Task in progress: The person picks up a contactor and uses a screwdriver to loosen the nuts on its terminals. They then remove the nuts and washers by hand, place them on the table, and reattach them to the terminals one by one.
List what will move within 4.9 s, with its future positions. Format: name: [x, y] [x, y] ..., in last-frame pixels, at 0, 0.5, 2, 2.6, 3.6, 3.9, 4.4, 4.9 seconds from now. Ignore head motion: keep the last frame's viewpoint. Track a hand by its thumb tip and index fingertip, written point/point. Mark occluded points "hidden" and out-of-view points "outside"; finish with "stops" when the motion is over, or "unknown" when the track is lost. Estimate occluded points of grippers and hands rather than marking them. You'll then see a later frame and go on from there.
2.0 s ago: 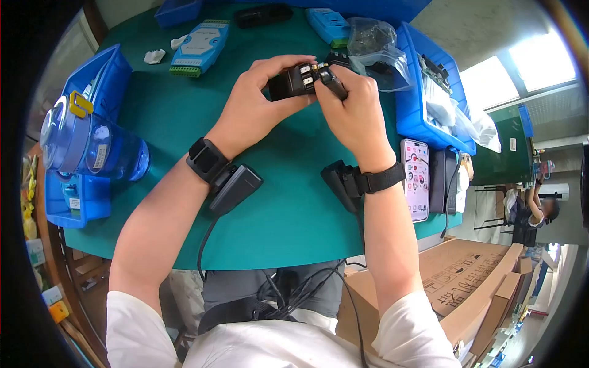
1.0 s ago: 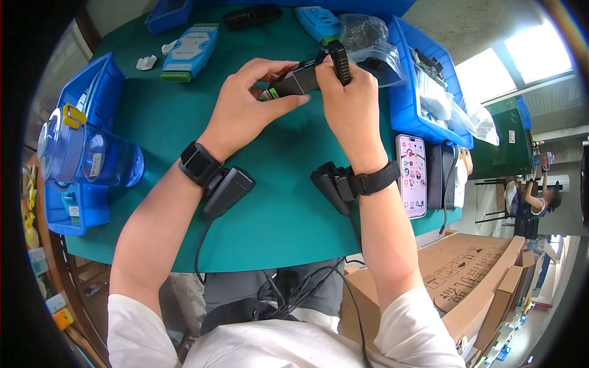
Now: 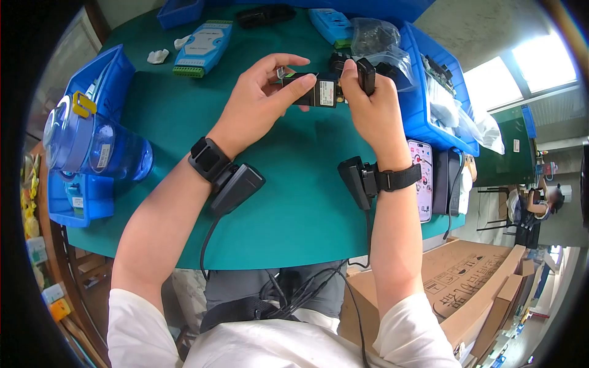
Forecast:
black contactor with brass terminals: [310, 90] [309, 93] [289, 71] [284, 68] [280, 76] stops
black screwdriver: [366, 77] [368, 82] [352, 84] [376, 79] [344, 86] [340, 87] [336, 87] [343, 85]
left hand: [310, 81]/[308, 63] [306, 78]/[309, 68] [308, 87]/[300, 56] [307, 83]/[296, 55] [297, 87]/[286, 61] stops
right hand: [342, 75]/[348, 90] [340, 80]/[347, 89] [321, 76]/[326, 83] [339, 59]/[327, 65] [324, 77]/[323, 81] [325, 84]/[324, 82] [321, 87]/[320, 84] [325, 86]/[323, 80]

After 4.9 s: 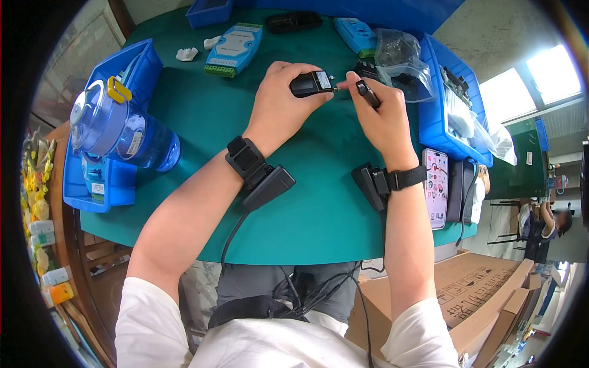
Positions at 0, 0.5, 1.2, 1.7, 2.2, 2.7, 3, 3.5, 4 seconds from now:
small metal nut: [338, 88] [339, 89] [338, 89] [338, 89] [337, 88] [348, 107] stops
right hand: [352, 94]/[349, 88] [353, 90]/[352, 85] [351, 85]/[352, 89] [348, 88]/[351, 90] [349, 87]/[350, 92] [352, 83]/[354, 97] [353, 76]/[350, 92] [349, 87]/[351, 90] [351, 86]/[355, 92]

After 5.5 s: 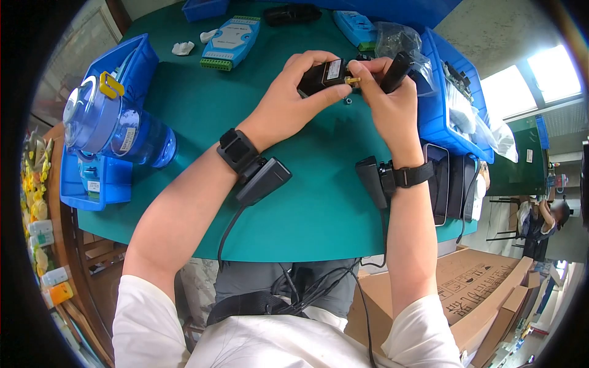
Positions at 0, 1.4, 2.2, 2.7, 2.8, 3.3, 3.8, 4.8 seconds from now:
black contactor with brass terminals: [322, 77] [333, 95] [333, 90] [335, 101] [335, 102] [336, 104] [329, 89] [329, 89]
black screwdriver: [396, 73] [377, 87] [386, 73] [388, 74] [389, 74] [390, 82] [378, 75] [387, 75]
left hand: [340, 93]/[333, 57] [348, 94]/[346, 91] [348, 108]/[335, 103] [348, 97]/[347, 108] [347, 96]/[346, 110] [350, 102]/[349, 113] [341, 108]/[344, 68] [348, 106]/[340, 101]
right hand: [354, 68]/[354, 70] [360, 84]/[368, 96] [362, 74]/[363, 98] [362, 69]/[365, 99] [362, 71]/[366, 100] [364, 76]/[368, 98] [359, 75]/[362, 95] [360, 72]/[363, 95]

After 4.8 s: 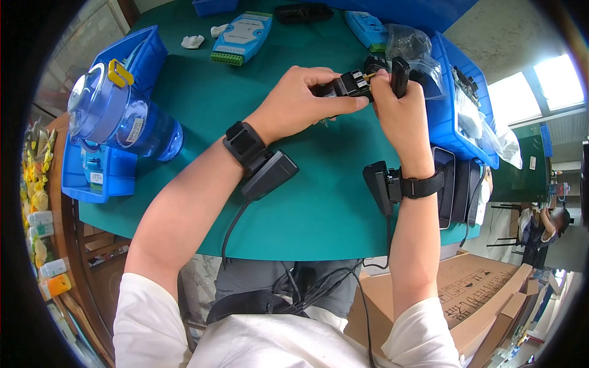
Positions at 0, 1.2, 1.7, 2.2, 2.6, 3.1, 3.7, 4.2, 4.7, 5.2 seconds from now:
black contactor with brass terminals: [341, 88] [320, 63] [326, 68] [340, 85] [337, 85] [342, 82] [343, 78] [347, 87] [345, 81] [327, 75]
black screwdriver: [399, 77] [387, 71] [380, 70] [373, 61] stops
left hand: [360, 106]/[351, 101] [325, 47]/[333, 54] [343, 64]/[341, 62] [354, 108]/[360, 71] [352, 106]/[358, 68] [354, 103]/[347, 77] [352, 98]/[346, 73] [355, 96]/[352, 78] [351, 82]/[349, 65] [312, 37]/[326, 69]
right hand: [373, 73]/[375, 95] [388, 76]/[391, 68] [389, 71]/[390, 69] [371, 79]/[376, 98] [372, 74]/[367, 94] [375, 72]/[372, 96] [376, 67]/[371, 91] [380, 73]/[372, 98] [380, 72]/[379, 92] [358, 73]/[363, 81]

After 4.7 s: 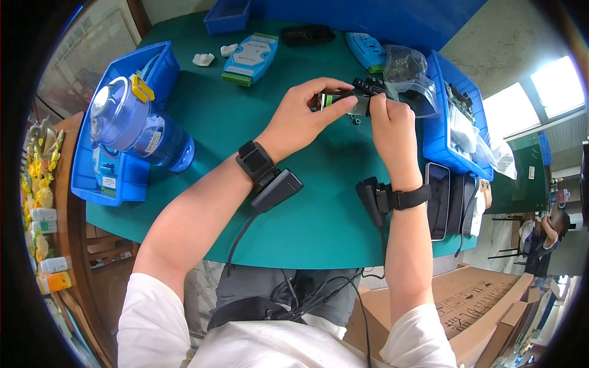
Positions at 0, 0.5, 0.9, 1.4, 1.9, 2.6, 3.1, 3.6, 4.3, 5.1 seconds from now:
black contactor with brass terminals: [344, 103] [328, 98] [327, 101] [339, 95] [332, 85] [337, 92] [345, 101] [342, 104] [344, 106] [342, 109]
left hand: [349, 104]/[348, 88] [314, 63]/[327, 92] [328, 70]/[333, 83] [351, 100]/[341, 88] [341, 85]/[332, 88] [343, 87]/[342, 87] [348, 93]/[351, 102] [342, 89]/[349, 113] [344, 91]/[348, 119] [340, 85]/[346, 127]
right hand: [376, 95]/[375, 113] [355, 97]/[360, 104] [353, 100]/[359, 113] [377, 80]/[367, 107] [372, 82]/[360, 82] [371, 84]/[365, 87] [370, 83]/[365, 93] [368, 84]/[363, 97] [368, 86]/[366, 100] [368, 88]/[367, 102]

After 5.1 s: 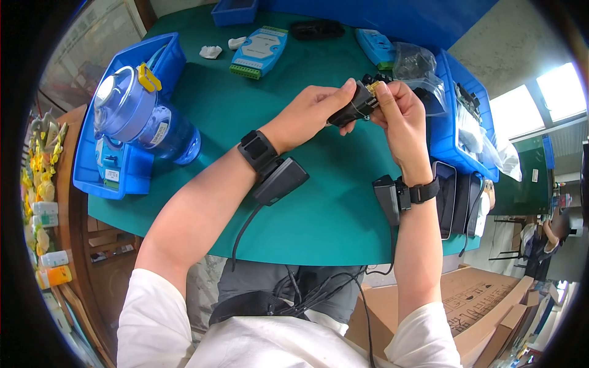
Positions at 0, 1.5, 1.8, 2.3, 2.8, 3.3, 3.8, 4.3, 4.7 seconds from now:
black contactor with brass terminals: [353, 105] [345, 81] [379, 92] [367, 101] [365, 116] [351, 120] [358, 117] [361, 114] [370, 125]
left hand: [352, 81]/[357, 123] [336, 71]/[345, 58] [370, 99]/[363, 78] [348, 96]/[340, 87] [337, 109]/[328, 105] [332, 116]/[314, 114] [330, 111]/[314, 121] [336, 103]/[319, 128] [351, 137]/[336, 163]
right hand: [380, 84]/[378, 98] [367, 79]/[341, 84] [398, 73]/[371, 75] [397, 77]/[378, 76] [394, 83]/[366, 89] [386, 89]/[355, 85] [393, 85]/[373, 78] [398, 89]/[383, 77] [383, 87]/[368, 90]

